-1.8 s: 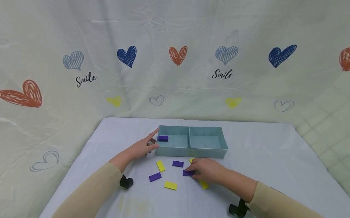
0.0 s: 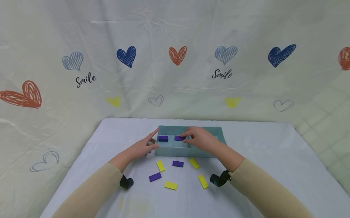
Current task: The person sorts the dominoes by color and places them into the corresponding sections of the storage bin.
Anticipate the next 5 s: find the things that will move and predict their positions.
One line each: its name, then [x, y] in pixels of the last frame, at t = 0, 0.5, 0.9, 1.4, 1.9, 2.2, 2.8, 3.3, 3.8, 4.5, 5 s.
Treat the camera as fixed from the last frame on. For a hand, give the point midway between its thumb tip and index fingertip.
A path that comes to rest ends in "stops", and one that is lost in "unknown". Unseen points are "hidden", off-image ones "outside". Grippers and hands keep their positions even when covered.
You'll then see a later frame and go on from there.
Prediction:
purple domino: [180, 138] [173, 135] [167, 135] [163, 136] stops
right hand: [185, 141] [178, 137] [171, 137] [169, 137] [168, 137] [168, 137] [168, 138] [168, 138] [168, 138] [175, 138] [182, 145]

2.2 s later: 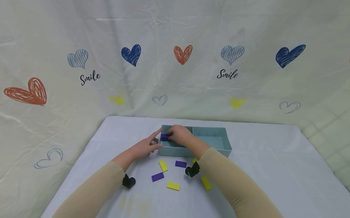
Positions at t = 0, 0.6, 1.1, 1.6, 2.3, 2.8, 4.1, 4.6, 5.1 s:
right hand: [172, 137] [172, 137] [172, 138] [171, 138] [178, 138] [186, 145] [189, 168] stops

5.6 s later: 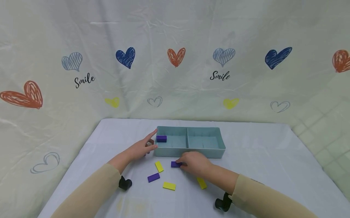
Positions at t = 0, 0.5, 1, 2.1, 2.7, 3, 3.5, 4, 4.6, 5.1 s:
purple domino: [177, 164] [177, 159] [177, 147] [167, 137] [162, 136] stops
right hand: [183, 167] [184, 162] [184, 150] [173, 138] [169, 137] [168, 138] [168, 138] [168, 138] [172, 137] [176, 145]

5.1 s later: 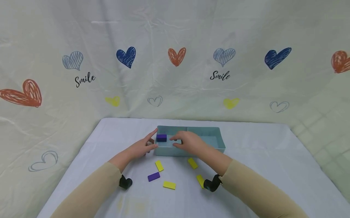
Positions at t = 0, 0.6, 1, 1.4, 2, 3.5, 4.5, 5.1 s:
purple domino: [154, 176] [154, 176] [154, 176] [154, 176] [153, 177] [167, 157] [172, 137] [166, 136]
right hand: [176, 144] [172, 159] [162, 169] [158, 174] [159, 179] [173, 159] [177, 139] [171, 137]

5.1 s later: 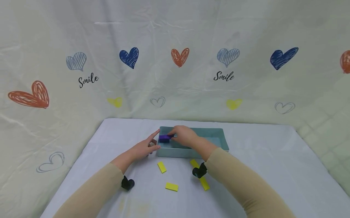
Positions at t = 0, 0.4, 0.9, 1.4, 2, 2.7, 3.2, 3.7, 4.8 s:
right hand: [174, 138] [171, 138] [170, 138] [169, 138] [169, 138] [173, 137] [182, 138] [197, 141] [229, 142]

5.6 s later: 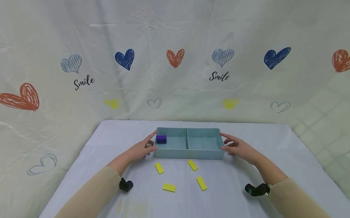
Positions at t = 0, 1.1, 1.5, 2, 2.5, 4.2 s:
left hand: [162, 140] [158, 141] [155, 153] [161, 167] stops

